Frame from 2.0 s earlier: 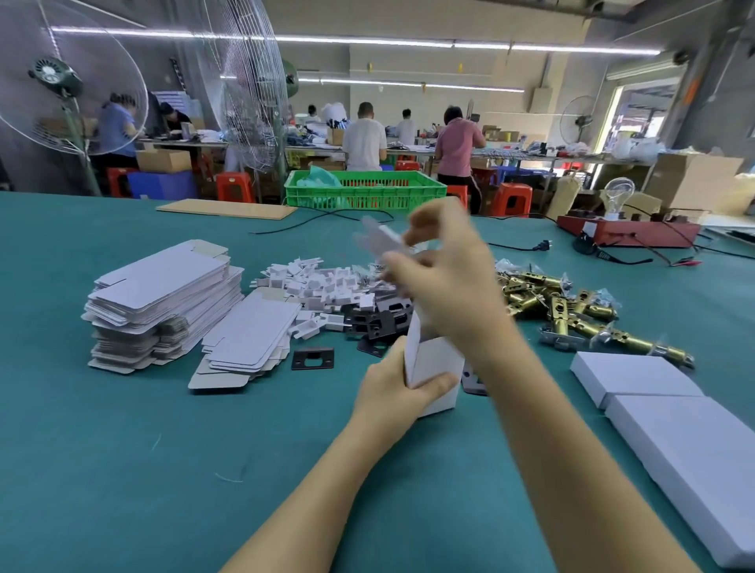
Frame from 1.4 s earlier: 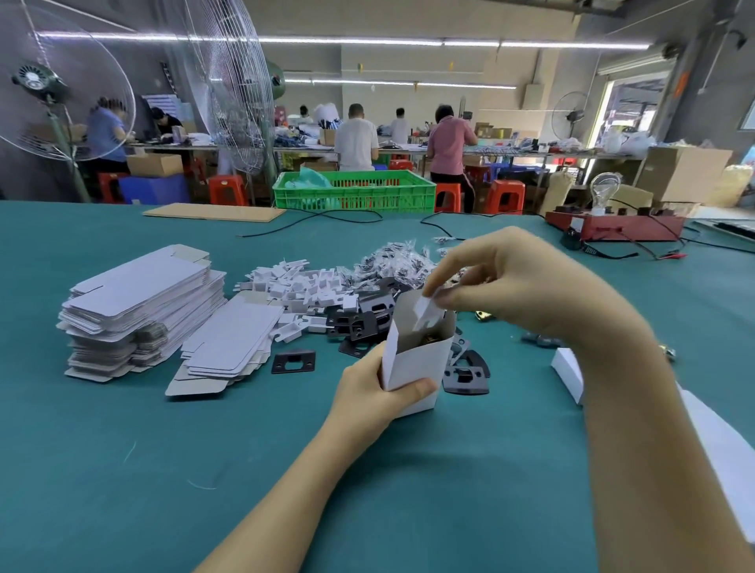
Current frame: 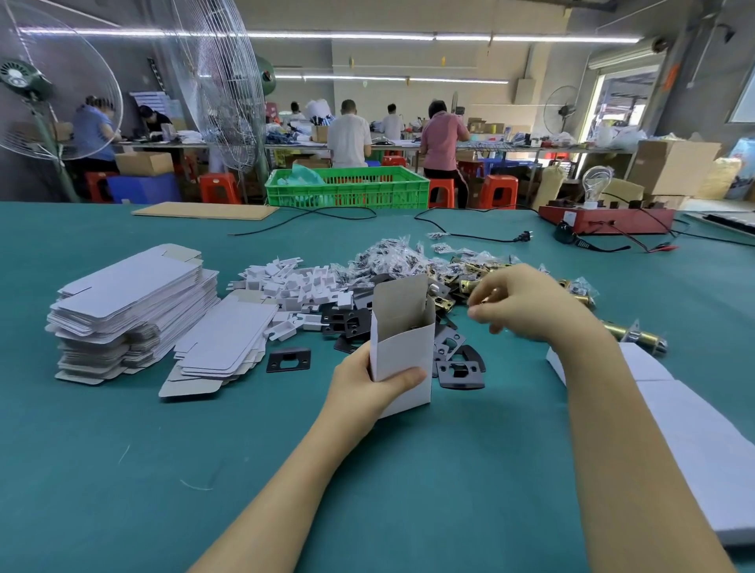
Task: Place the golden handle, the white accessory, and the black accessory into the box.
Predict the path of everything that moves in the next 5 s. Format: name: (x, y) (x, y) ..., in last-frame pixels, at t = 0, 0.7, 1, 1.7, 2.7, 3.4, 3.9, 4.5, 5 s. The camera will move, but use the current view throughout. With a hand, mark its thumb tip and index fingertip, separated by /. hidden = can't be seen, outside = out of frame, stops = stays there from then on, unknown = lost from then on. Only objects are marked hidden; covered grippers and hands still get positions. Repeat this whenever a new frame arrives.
white cardboard box: (402, 352) (401, 353) (400, 352) (406, 356) (405, 354) (369, 338) (370, 337) (368, 335) (399, 349)
black strike plate: (460, 375) (454, 377) (482, 315) (431, 284) hidden hidden hidden hidden hidden
small clear bag of screws: hidden hidden hidden hidden hidden hidden hidden (426, 248) (460, 267)
left hand: (422, 371)/(411, 345) (420, 369)/(407, 345) (420, 368)/(406, 343) (424, 374)/(415, 346) (424, 374)/(414, 346) (392, 347)/(378, 337) (390, 343)/(376, 333) (390, 344)/(375, 333) (423, 366)/(406, 341)
right hand: (469, 310)/(469, 312) (452, 374)/(455, 371) (478, 312)/(474, 310) (437, 268)/(428, 270) (445, 266)/(425, 272) (436, 271)/(434, 268) (404, 283)/(399, 272) (418, 252)/(425, 247) (469, 260)/(474, 243)

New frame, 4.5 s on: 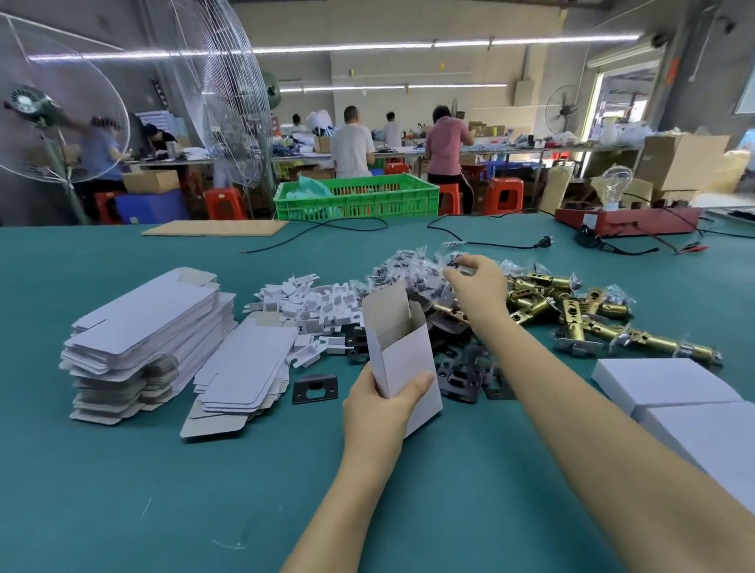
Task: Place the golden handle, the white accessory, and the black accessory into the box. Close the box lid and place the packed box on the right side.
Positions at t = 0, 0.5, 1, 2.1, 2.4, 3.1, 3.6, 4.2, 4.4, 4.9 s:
white cardboard box: (402, 363) (439, 379) (451, 394) (483, 412) (483, 416) (486, 421) (485, 432) (496, 418) (494, 418) (486, 419)
small clear bag of screws: (454, 262) (511, 290) (463, 346) hidden hidden hidden hidden hidden hidden hidden
left hand: (428, 373)/(410, 360) (469, 398)/(446, 369) (477, 412)/(463, 375) (454, 362)/(488, 362) (471, 368)/(481, 359) (458, 364)/(484, 341) (458, 371)/(500, 370) (478, 377)/(480, 355) (474, 375)/(471, 349) (461, 369)/(478, 354)
right hand: (446, 267)/(452, 261) (521, 282)/(527, 264) (463, 320)/(446, 326) (516, 354)/(453, 362) (514, 352)/(455, 356) (497, 359)/(472, 349) (527, 368)/(503, 365) (534, 378)/(514, 358) (524, 373)/(514, 356) (511, 374)/(508, 363)

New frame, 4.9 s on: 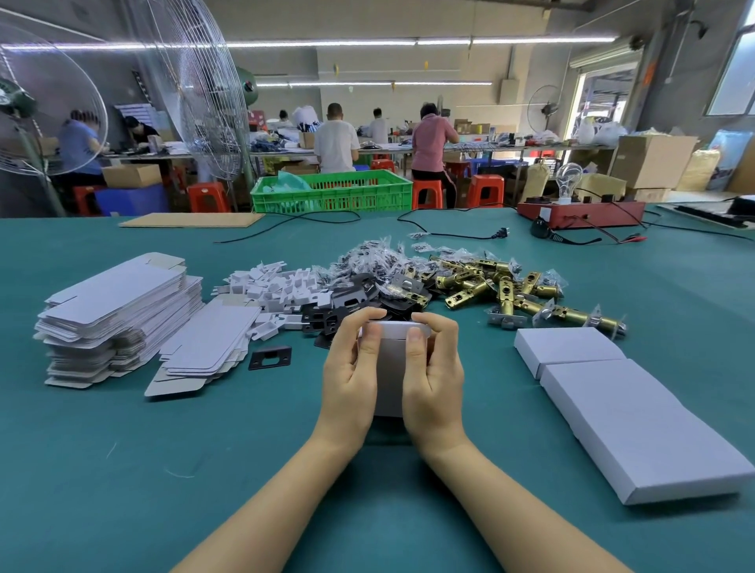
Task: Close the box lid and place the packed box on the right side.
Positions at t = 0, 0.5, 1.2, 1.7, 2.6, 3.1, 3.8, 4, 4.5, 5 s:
white cardboard box: (392, 366) (391, 366) (391, 366) (391, 368) (413, 357) (401, 374) (584, 313) (566, 327) (560, 330) (550, 335)
left hand: (374, 327)/(387, 314) (372, 326)/(389, 316) (365, 322)/(382, 314) (375, 327)/(388, 325) (407, 363)/(396, 321) (389, 355)/(393, 358) (382, 339)/(392, 350) (384, 341)/(397, 362) stops
right hand: (415, 330)/(410, 320) (413, 326)/(407, 319) (412, 327)/(401, 310) (414, 331)/(407, 321) (442, 313)/(440, 322) (377, 408)/(382, 336) (552, 302)/(623, 297) (539, 320)/(602, 312) (540, 348)/(565, 313) (542, 350)/(564, 322)

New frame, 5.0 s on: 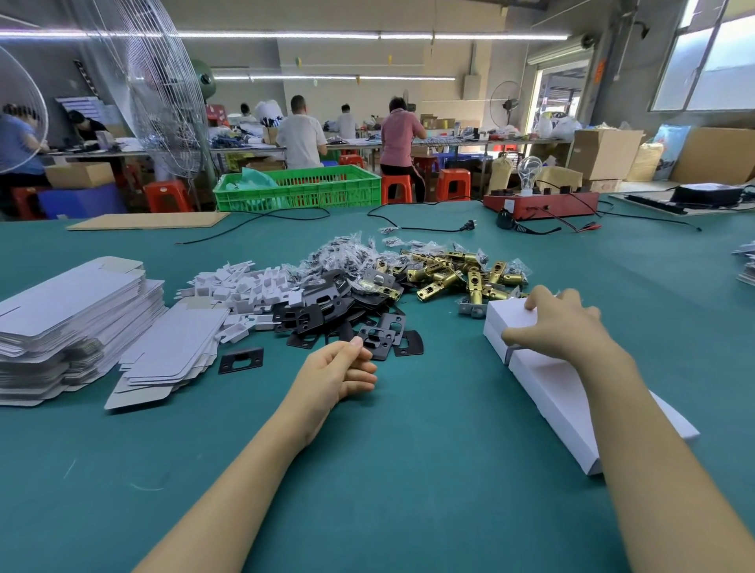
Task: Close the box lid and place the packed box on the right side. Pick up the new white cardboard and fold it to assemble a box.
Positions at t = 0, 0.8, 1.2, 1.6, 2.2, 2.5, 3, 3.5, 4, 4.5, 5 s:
white cardboard box: (514, 321) (539, 320) stops
white folding cardboard box: (176, 340) (176, 340) (175, 338) (247, 302) (375, 334) (346, 319) (342, 309) (325, 310) (353, 327) (361, 339) (328, 319)
left hand: (358, 338)/(372, 360) (218, 339)/(202, 319) (194, 380)/(199, 366) (215, 348)/(224, 317) (357, 384)/(350, 349) (332, 364)/(312, 325) (343, 358)/(326, 332) (338, 348)/(327, 339) (358, 362)/(353, 344) (358, 362)/(361, 350) (335, 335)/(318, 329)
right hand: (508, 336)/(527, 308) (415, 345)/(416, 357) (415, 348)/(416, 360) (417, 348)/(417, 360) (400, 335)/(410, 325) (336, 371)/(370, 317) (368, 355)/(384, 298) (378, 371)/(366, 301) (362, 323)/(365, 330) (382, 313)/(373, 313) (354, 316)/(375, 296)

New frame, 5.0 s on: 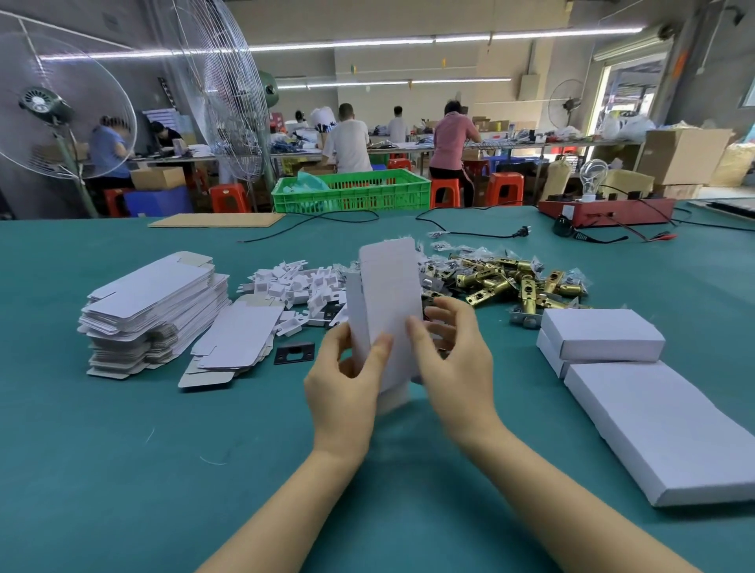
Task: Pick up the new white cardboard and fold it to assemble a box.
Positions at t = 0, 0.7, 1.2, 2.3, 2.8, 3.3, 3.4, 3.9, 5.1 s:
white folding cardboard box: (387, 319) (416, 346) (416, 346) (413, 360) (430, 357) (430, 361) (425, 364) (424, 358) (428, 350)
left hand: (387, 336)/(372, 329) (404, 346)/(394, 321) (396, 345)/(376, 287) (370, 312)/(386, 321) (394, 294)/(408, 264) (391, 295)/(419, 290) (384, 296)/(408, 293) (408, 270)/(407, 275) (406, 273)/(426, 276)
right hand: (407, 319)/(428, 299) (420, 300)/(422, 291) (464, 284)/(421, 276) (423, 297)/(401, 308) (447, 291)/(446, 263) (452, 281)/(443, 286) (437, 274)/(428, 289) (423, 271)/(423, 272) (442, 269)/(434, 273)

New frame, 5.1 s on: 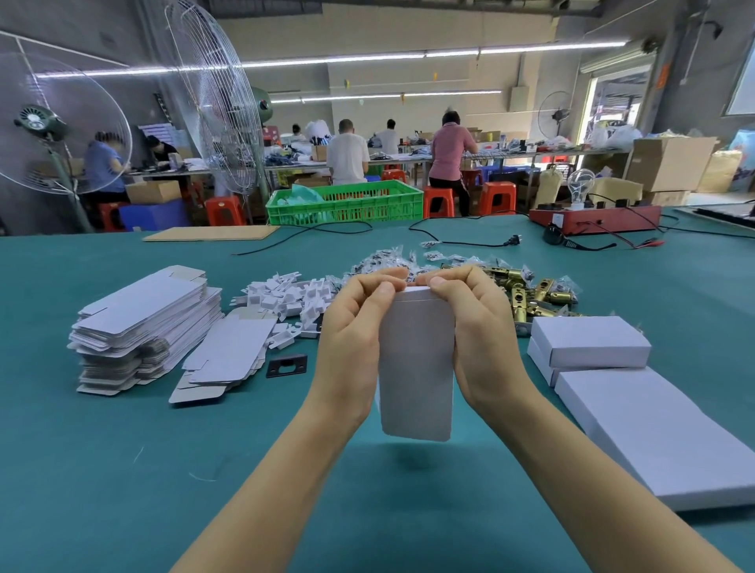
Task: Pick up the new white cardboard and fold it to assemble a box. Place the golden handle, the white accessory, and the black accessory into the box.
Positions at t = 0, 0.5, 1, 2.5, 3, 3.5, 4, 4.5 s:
white folding cardboard box: (416, 360) (416, 362) (417, 310) (370, 351) (367, 347) (370, 346) (370, 345) (387, 349)
golden latch handle: (519, 304) (519, 304) (519, 304) (519, 304) (515, 310) (512, 314) (483, 268) (426, 268)
left hand: (393, 285)/(413, 288) (392, 308)/(415, 298) (423, 308)/(428, 285) (385, 362)/(373, 347) (384, 358)/(371, 342) (386, 356)/(372, 338) (386, 354)/(372, 336) (396, 371)/(388, 343)
right hand: (429, 280)/(421, 284) (436, 303)/(429, 291) (435, 266)/(400, 312) (442, 360)/(432, 354) (481, 310)/(479, 302) (503, 310)/(528, 284) (479, 273)/(492, 270) (424, 261)/(434, 231)

